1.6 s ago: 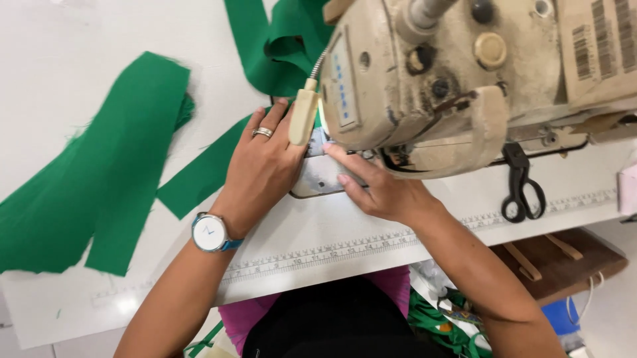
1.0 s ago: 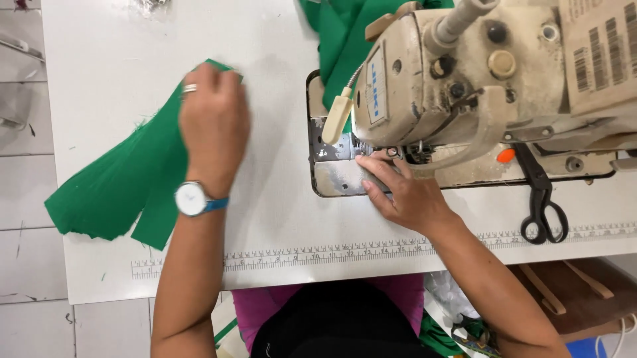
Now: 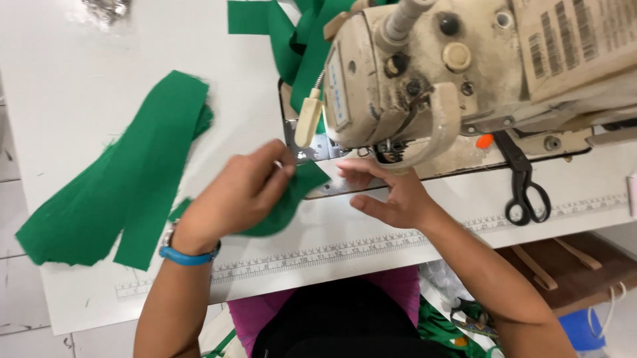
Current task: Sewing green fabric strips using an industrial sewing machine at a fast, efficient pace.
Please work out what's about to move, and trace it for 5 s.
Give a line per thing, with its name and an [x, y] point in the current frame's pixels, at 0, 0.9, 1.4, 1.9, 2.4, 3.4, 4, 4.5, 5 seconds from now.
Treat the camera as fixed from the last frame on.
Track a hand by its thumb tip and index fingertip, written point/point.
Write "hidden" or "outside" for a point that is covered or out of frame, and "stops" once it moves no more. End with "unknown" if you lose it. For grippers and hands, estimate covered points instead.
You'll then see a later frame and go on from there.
green fabric strip: [279, 211] [309, 230] [313, 226] [313, 226] [312, 225] [259, 185] [262, 150] [261, 149] [259, 129]
left hand: [285, 170]/[284, 166] [331, 183]/[341, 177] [333, 177]/[338, 168] [337, 180]/[346, 176] [330, 177]/[339, 162] [328, 186]/[331, 181] [328, 168]/[332, 146] [318, 176]/[327, 157] [312, 158]/[321, 143]
right hand: [348, 200]/[341, 167] [353, 189]/[348, 178] [354, 177]/[350, 166] [357, 179]/[352, 179] [358, 185]/[347, 182] [339, 202]/[341, 202] [352, 178]/[332, 167] [356, 181]/[334, 166] [349, 179]/[328, 158]

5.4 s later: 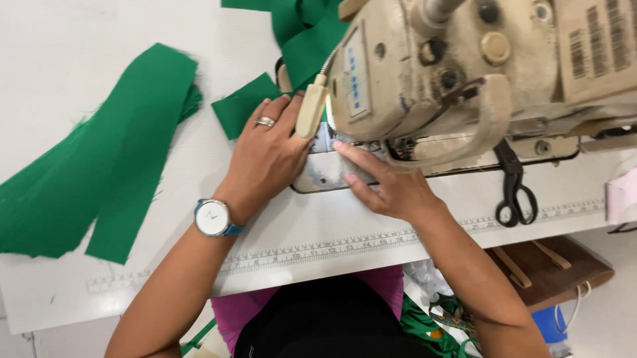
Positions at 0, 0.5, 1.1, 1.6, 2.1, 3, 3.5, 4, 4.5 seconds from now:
green fabric strip: [249, 102] [262, 103] stops
green fabric strip: [134, 154] [160, 88] [145, 81] [328, 213] [325, 212] [328, 206] [327, 209] [323, 211] [298, 233]
left hand: [312, 136]/[312, 118] [162, 82]/[146, 77] [143, 80]/[148, 84] [332, 196]/[337, 180] [335, 174]/[341, 168] [339, 172]/[343, 169] [333, 177]/[343, 170] [337, 175]/[343, 170] [326, 174]/[336, 140]
right hand: [349, 179]/[336, 151] [352, 177]/[343, 149] [350, 177]/[344, 149] [350, 198]/[348, 178] [352, 179]/[350, 167] [359, 167]/[352, 160] [361, 175]/[356, 170] [360, 182]/[350, 181] [341, 195]/[331, 200]

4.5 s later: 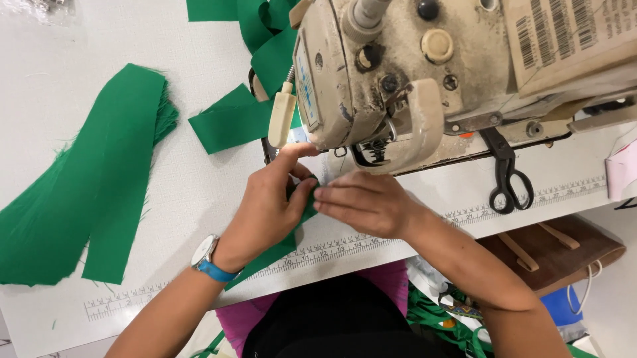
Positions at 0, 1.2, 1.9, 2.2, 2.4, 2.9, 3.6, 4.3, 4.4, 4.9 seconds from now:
green fabric strip: [284, 244] [299, 137] [305, 145] [300, 138] [298, 131] [258, 126] [255, 69] stops
green fabric strip: hidden hidden hidden hidden hidden [123, 180] [138, 103] [342, 218] [338, 218] [333, 221]
left hand: [309, 181]/[316, 147] [307, 171]/[309, 141] [301, 180]/[311, 156] [297, 171]/[307, 151] [292, 159]/[305, 140] [293, 152]/[273, 160] [143, 104]/[145, 112] [325, 182]/[323, 178] [321, 178]/[323, 170] [318, 178]/[325, 170]
right hand: [324, 202]/[315, 208] [341, 177]/[318, 169] [340, 176]/[309, 159] [332, 173]/[306, 153] [332, 172]/[308, 150] [341, 176]/[329, 159] [340, 178]/[331, 165] [344, 177]/[342, 168] [341, 182]/[341, 168] [346, 172]/[338, 165]

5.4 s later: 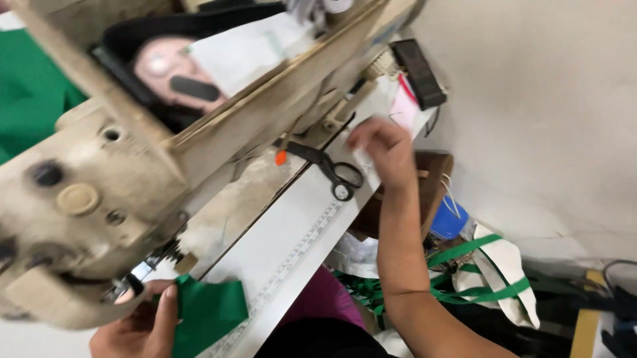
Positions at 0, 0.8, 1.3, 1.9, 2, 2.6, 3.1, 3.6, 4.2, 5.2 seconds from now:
green fabric strip: [207, 310] [210, 305] [207, 337] [203, 321] [204, 323] [192, 329] [190, 328] [167, 346] [176, 346] outside
left hand: [168, 288]/[170, 291] [172, 283]/[174, 276] [179, 298]/[182, 285] [168, 290]/[161, 286] [168, 290]/[161, 285] [156, 293]/[158, 282] [163, 299]/[165, 288] [145, 311]/[155, 298] [164, 292]/[154, 274] [163, 284]/[166, 277]
right hand: [363, 140]/[360, 141] [408, 85]/[419, 60] [394, 111]/[390, 109] [192, 276]/[179, 262] [191, 278]/[180, 263] [173, 275]/[166, 271] [185, 282]/[176, 288] [190, 312]/[179, 323] [167, 318]/[165, 318] [166, 313]/[163, 314]

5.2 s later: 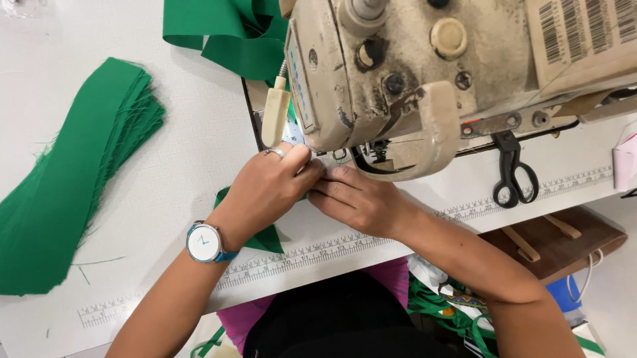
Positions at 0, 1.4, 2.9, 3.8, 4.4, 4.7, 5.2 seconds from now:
green fabric strip: [261, 237] [220, 181] [215, 170] [205, 166] [197, 158] [193, 155] [177, 179]
left hand: [310, 169]/[314, 166] [314, 163]/[316, 165] [315, 178]/[312, 141] [308, 183]/[305, 153] [301, 173]/[302, 142] [292, 162]/[295, 129] [250, 118]/[251, 115]
right hand: [316, 196]/[310, 194] [324, 193]/[314, 191] [330, 174]/[304, 163] [332, 172]/[302, 161] [334, 171]/[305, 156] [330, 173]/[308, 161] [345, 168]/[329, 153]

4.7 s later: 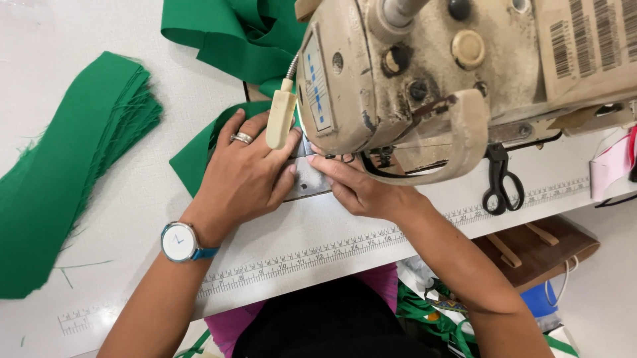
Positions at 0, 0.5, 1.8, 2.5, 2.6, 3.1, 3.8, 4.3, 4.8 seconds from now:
green fabric strip: [197, 154] [177, 180] [203, 25] stops
green fabric strip: [55, 174] [55, 174] [322, 241] [324, 241] [324, 242] stops
left hand: [292, 164]/[295, 132] [251, 120]/[251, 116] [320, 198]/[324, 196] [313, 179]/[313, 171] [311, 177]/[314, 170] [316, 183]/[306, 190] [320, 182]/[323, 171] [309, 180]/[318, 173] [312, 185]/[319, 179]
right hand: [328, 177]/[306, 164] [343, 172]/[328, 156] [344, 203]/[326, 173] [335, 177]/[329, 167] [336, 177]/[328, 165] [336, 182]/[328, 173] [333, 190]/[331, 167] [334, 179]/[331, 169] [341, 187]/[337, 183]

